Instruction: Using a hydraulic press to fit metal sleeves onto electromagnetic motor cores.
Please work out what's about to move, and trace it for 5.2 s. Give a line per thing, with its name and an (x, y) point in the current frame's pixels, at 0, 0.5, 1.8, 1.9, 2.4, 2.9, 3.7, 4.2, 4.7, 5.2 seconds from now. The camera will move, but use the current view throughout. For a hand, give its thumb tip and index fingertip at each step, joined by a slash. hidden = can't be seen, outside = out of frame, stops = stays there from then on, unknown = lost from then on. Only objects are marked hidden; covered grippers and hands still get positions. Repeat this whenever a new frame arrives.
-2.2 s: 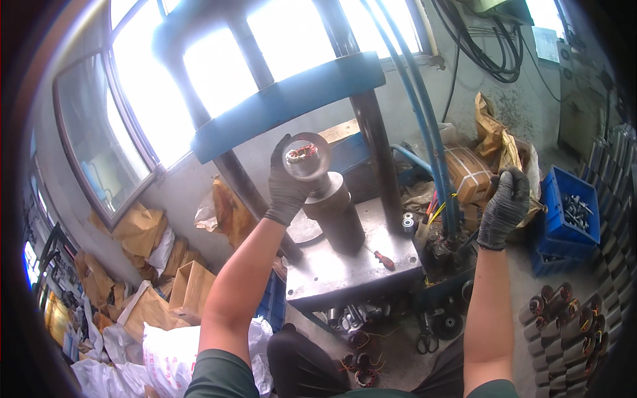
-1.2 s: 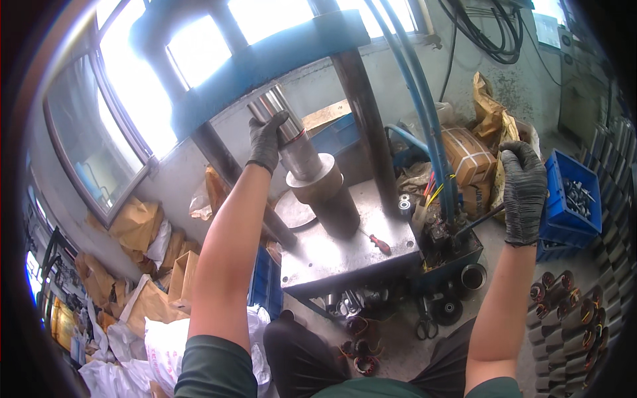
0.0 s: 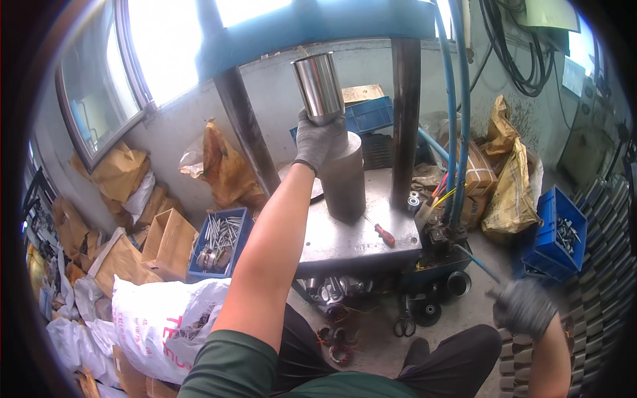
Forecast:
shiny steel sleeve: (318, 87) (323, 86) (324, 90) (330, 88) (334, 89) (331, 94) (331, 100) (334, 109) (334, 114) (335, 115)
press lever with ball knob: (485, 269) (479, 283) (478, 248) (487, 231) (479, 279) (477, 282) (476, 280) (475, 281) (481, 281) (481, 279)
left hand: (344, 118)/(317, 106) (350, 118)/(323, 106) (344, 121)/(323, 111) (346, 121)/(325, 111) (356, 120)/(327, 103) (358, 119)/(331, 106) (346, 117)/(323, 107) (349, 120)/(328, 114) (348, 123)/(329, 117) (348, 125)/(331, 118)
right hand: (502, 299)/(497, 294) (483, 333)/(493, 331) (521, 226)/(518, 219) (522, 182)/(521, 175) (491, 325)/(494, 317) (487, 327)/(496, 329) (489, 325)/(495, 322) (489, 329)/(493, 327) (495, 334)/(497, 328) (499, 327)/(495, 321)

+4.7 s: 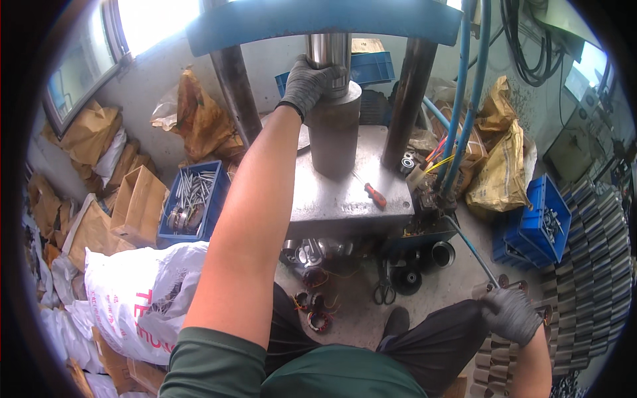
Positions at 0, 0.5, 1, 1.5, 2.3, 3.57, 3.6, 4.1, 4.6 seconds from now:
shiny steel sleeve: (328, 58) (329, 59) (328, 61) (330, 61) (308, 148) (271, 159) (273, 160) (291, 158) (363, 189)
dull grey metal support tube: (336, 91) (336, 91) (336, 91) (336, 91) (338, 175) (342, 137) (344, 117) (345, 72) (334, 77)
press lever with ball knob: (476, 256) (477, 254) (478, 248) (496, 215) (494, 196) (495, 248) stops
left hand: (344, 68)/(321, 61) (344, 71)/(323, 63) (342, 72)/(323, 63) (347, 66)/(316, 50) (322, 158)/(302, 133) (276, 155)/(271, 155) (276, 155)/(273, 156) (294, 154)/(296, 152) (366, 213)/(364, 170)
right hand: (486, 312)/(488, 306) (490, 305)/(487, 299) (500, 290)/(496, 280) (539, 184)/(538, 174) (525, 129)/(531, 125) (352, 163)/(364, 127) (349, 149)/(365, 113) (336, 88)/(363, 69) (385, 194)/(375, 185)

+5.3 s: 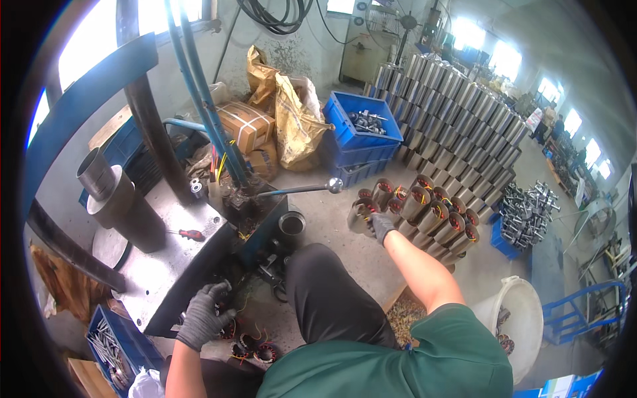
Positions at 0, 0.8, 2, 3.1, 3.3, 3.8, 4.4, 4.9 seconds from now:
wound motor core with wires: (248, 343) (248, 343) (248, 343) (246, 317) (218, 279) (197, 235) (187, 255) (188, 256)
left hand: (233, 315)/(226, 288) (230, 336)/(225, 319) (167, 278)/(157, 260) (180, 267)/(170, 250) (178, 266)/(168, 250) (207, 265)/(178, 240) (214, 270)/(172, 241) (215, 274)/(194, 243)
right hand: (366, 217)/(365, 221) (372, 210)/(372, 214) (268, 296)/(264, 301) (251, 318)/(251, 308) (229, 277)/(228, 267) (218, 234)/(210, 232) (210, 230)/(200, 246) (207, 222)/(196, 242)

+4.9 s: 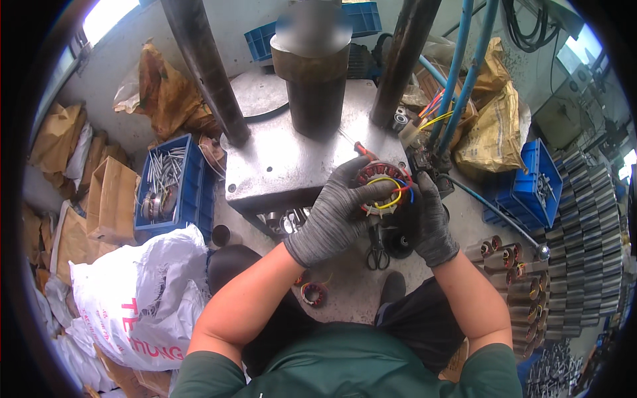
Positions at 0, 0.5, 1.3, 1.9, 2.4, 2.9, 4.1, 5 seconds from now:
wound motor core with wires: (380, 188) (382, 194) (366, 201) (373, 206) (364, 205) (363, 208) (359, 197) outside
left hand: (383, 222)/(396, 181) (369, 217)/(382, 166) (375, 199)/(365, 173) (373, 206)/(373, 178) (368, 197)/(366, 177) (362, 207)/(358, 179) (363, 223)/(353, 167) outside
right hand: (420, 172)/(386, 175) (401, 189)/(377, 187) (383, 199)/(366, 188) (380, 210)/(369, 191) (373, 210)/(367, 185) (360, 216)/(367, 187) (382, 199)/(359, 176) (348, 250)/(346, 240)

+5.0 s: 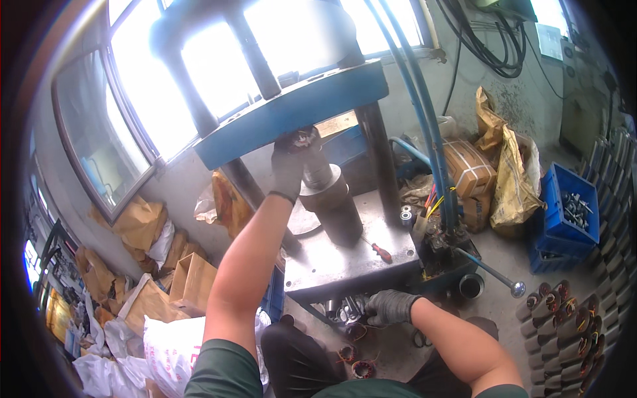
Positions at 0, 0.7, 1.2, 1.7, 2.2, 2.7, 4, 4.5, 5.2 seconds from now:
press lever with ball knob: (486, 266) (486, 266) (486, 266) (486, 266) (486, 266) (486, 266) (503, 247) (479, 226) (466, 234)
shiny steel sleeve: hidden hidden hidden (283, 379) (290, 370) (267, 288) (306, 261) (312, 261) (259, 164)
left hand: (311, 149)/(297, 135) (315, 152)/(303, 143) (286, 246)/(280, 227) (308, 377)/(300, 373) (298, 376)/(291, 375) (256, 295)/(259, 296) (328, 269)/(331, 252) (341, 275)/(317, 252) (260, 158)/(265, 160)
right hand: (371, 323)/(372, 316) (372, 332)/(376, 325) (396, 294)/(385, 290) (411, 298)/(400, 294) (407, 297)/(400, 291) (392, 306)/(387, 277) (550, 242)/(556, 229) (515, 165)/(522, 163) (497, 177)/(525, 163)

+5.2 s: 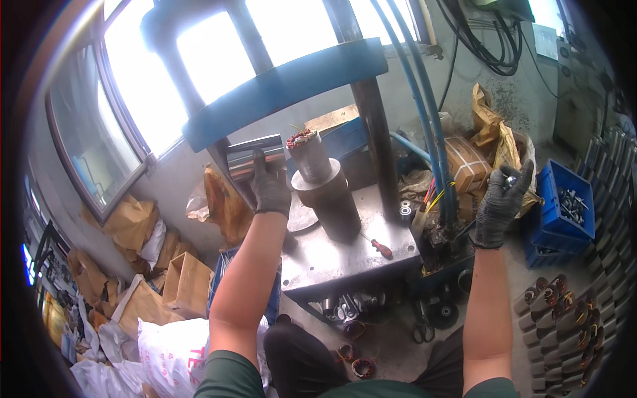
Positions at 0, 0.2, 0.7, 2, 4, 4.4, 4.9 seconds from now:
press lever with ball knob: (468, 229) (470, 235) (465, 232) (485, 229) (485, 275) (485, 241) (482, 258)
shiny steel sleeve: (256, 158) (264, 142) (274, 126) (296, 117) (296, 126) stops
left hand: (257, 152)/(261, 154) (265, 133)/(271, 137) (276, 119)/(274, 124) (319, 138)/(290, 127) (317, 140)/(300, 134) (323, 146)/(302, 138) (307, 142)/(299, 134)
right hand: (500, 172)/(528, 158) (501, 174)/(529, 162) (498, 174)/(520, 160) (508, 178)/(505, 177) (496, 319)/(500, 316) (513, 217)/(506, 209) (503, 277)/(497, 265)

